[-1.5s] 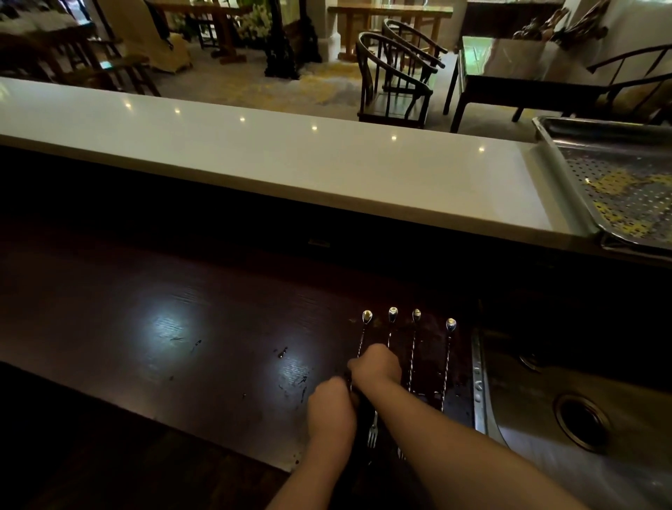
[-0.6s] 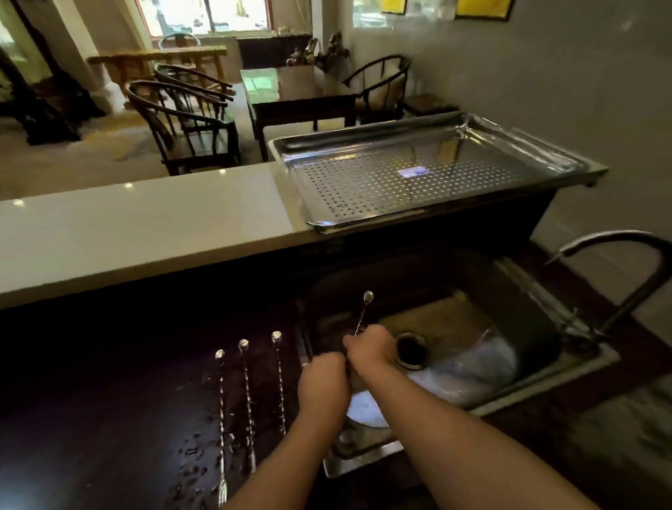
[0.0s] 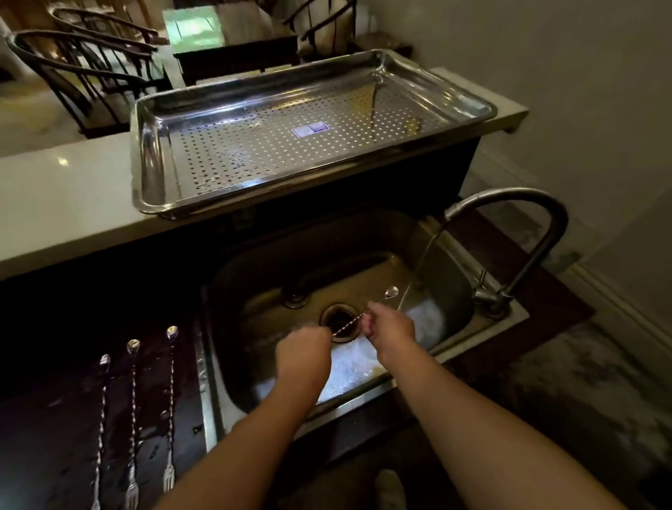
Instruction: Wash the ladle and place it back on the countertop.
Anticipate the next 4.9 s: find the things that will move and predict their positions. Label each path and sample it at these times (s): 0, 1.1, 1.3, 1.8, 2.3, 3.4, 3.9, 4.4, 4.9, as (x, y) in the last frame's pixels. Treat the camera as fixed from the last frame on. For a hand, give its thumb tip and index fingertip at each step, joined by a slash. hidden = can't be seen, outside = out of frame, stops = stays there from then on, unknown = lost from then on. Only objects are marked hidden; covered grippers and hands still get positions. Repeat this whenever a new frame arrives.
twisted steel bar spoon with fork end: (341, 329) (361, 310) (357, 309) (349, 308) (353, 311) (446, 271) (459, 264) (389, 291) (281, 316)
left hand: (315, 340)/(323, 339) (360, 306)/(361, 304) (353, 309)/(354, 306) (344, 308)/(345, 304) (356, 311)/(354, 307) (429, 275)/(431, 278) (388, 278)/(411, 281) (362, 300)/(370, 314) (260, 336)/(263, 328)
right hand: (367, 310)/(368, 315) (392, 299)/(390, 301) (386, 298)/(385, 301) (397, 294)/(394, 299) (386, 300)/(387, 303) (448, 270)/(446, 265) (460, 262)/(461, 258) (394, 289)/(386, 291) (289, 310)/(284, 313)

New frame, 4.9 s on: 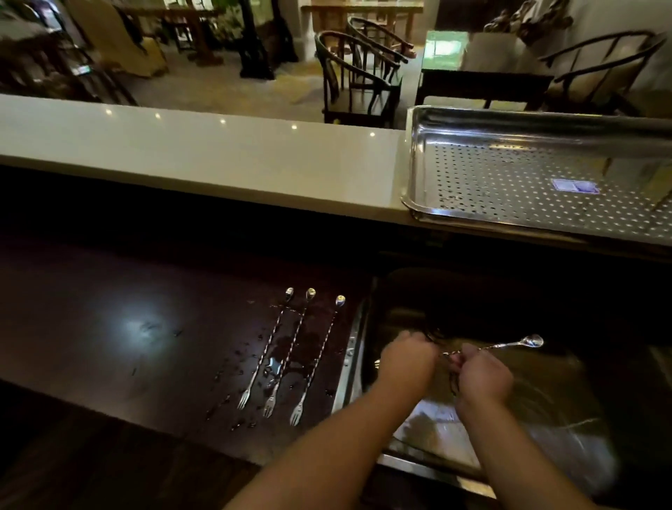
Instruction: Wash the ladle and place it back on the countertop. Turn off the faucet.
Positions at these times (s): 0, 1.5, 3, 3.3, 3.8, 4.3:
twisted steel bar spoon with fork end: (458, 352) (246, 338) (262, 340) stops
left hand: (424, 356)/(427, 349) (228, 351)/(239, 353) (524, 406)/(512, 383) (564, 440)/(551, 417) (567, 454)/(548, 427) (564, 454)/(546, 427)
right hand: (461, 350)/(457, 350) (240, 335)/(237, 343) (566, 410)/(549, 415) (625, 447)/(606, 448) outside outside

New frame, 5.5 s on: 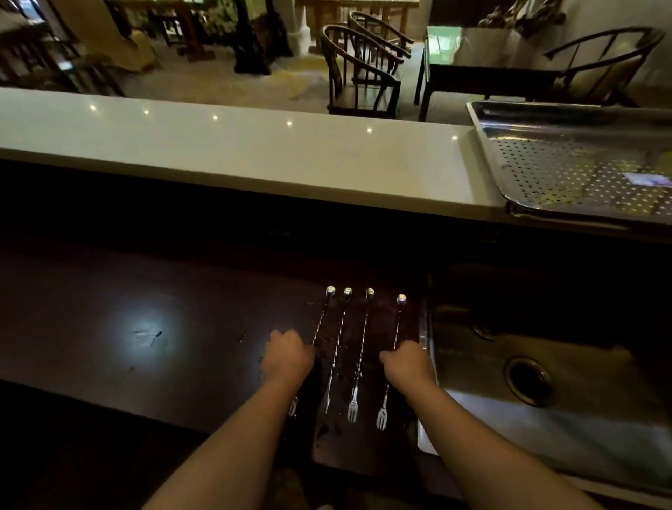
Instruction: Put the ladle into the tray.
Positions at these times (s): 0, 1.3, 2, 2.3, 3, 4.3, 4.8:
twisted steel bar spoon with fork end: (313, 347) (353, 354) (388, 289) (474, 247) (625, 218) (540, 179) (539, 178)
left hand: (306, 343)/(293, 340) (356, 344)/(358, 344) (390, 286)/(391, 288) (468, 237)/(468, 241) (625, 210)/(632, 215) (560, 166)/(567, 167) (559, 170)/(556, 171)
right hand: (386, 354)/(386, 363) (363, 360)/(350, 365) (391, 308)/(384, 296) (477, 255)/(466, 237) (616, 238)/(605, 235) (547, 170)/(552, 178) (546, 170)/(549, 175)

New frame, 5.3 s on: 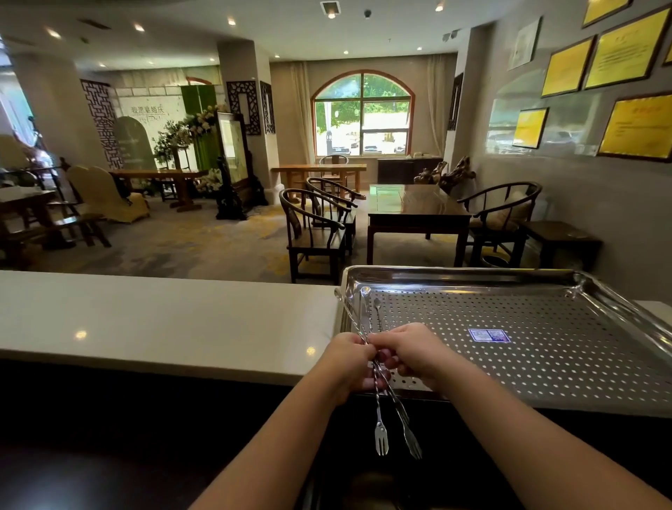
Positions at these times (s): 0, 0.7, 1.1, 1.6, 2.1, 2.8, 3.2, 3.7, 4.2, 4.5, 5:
twisted steel bar spoon with fork end: hidden hidden (390, 348) (435, 314) (420, 338) (424, 342) stops
twisted steel bar spoon with fork end: hidden hidden hidden hidden hidden hidden hidden (423, 360) (463, 345) stops
right hand: (367, 341)/(371, 353) (373, 340)/(374, 350) (387, 330)/(387, 346) (439, 288)/(437, 296) (418, 325)/(422, 336) (392, 333)/(393, 345) (379, 369)/(385, 377) (404, 352)/(409, 361) (465, 338)/(470, 348) (468, 344)/(466, 351) (480, 345)/(476, 353)

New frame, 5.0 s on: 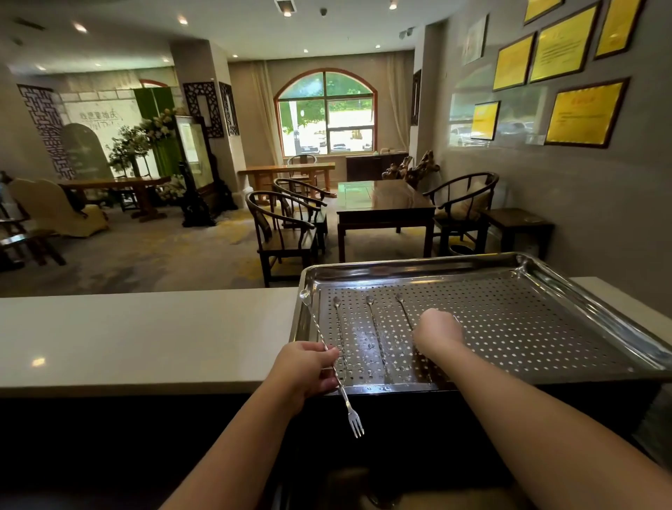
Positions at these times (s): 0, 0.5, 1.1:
twisted steel bar spoon with fork end: (331, 361) (336, 360) (436, 322)
right hand: (431, 333)/(426, 341) (329, 370)/(345, 384) (433, 320)/(443, 338)

